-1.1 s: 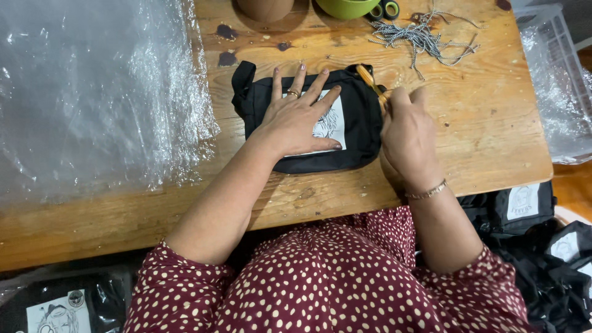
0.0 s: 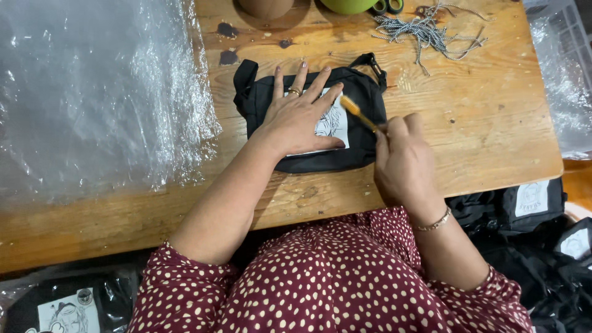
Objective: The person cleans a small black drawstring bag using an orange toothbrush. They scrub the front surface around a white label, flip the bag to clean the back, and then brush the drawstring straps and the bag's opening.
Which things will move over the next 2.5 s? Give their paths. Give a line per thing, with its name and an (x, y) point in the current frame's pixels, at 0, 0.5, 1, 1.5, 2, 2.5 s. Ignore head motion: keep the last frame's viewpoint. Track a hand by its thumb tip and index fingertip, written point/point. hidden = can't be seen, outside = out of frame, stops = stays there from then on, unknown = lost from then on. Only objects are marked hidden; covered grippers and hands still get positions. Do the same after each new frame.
orange toothbrush: (364, 117) (379, 95) (367, 108) (381, 104) (388, 110) (375, 147)
left hand: (344, 145)/(340, 85) (343, 145)/(333, 83) (348, 147)/(327, 66) (344, 145)/(328, 66) (341, 148)/(332, 69) (336, 116)/(332, 73)
right hand: (376, 135)/(384, 134) (395, 111)/(400, 112) (384, 123)/(390, 125) (397, 116)/(405, 123) (411, 115)/(412, 112) (396, 145)/(397, 146)

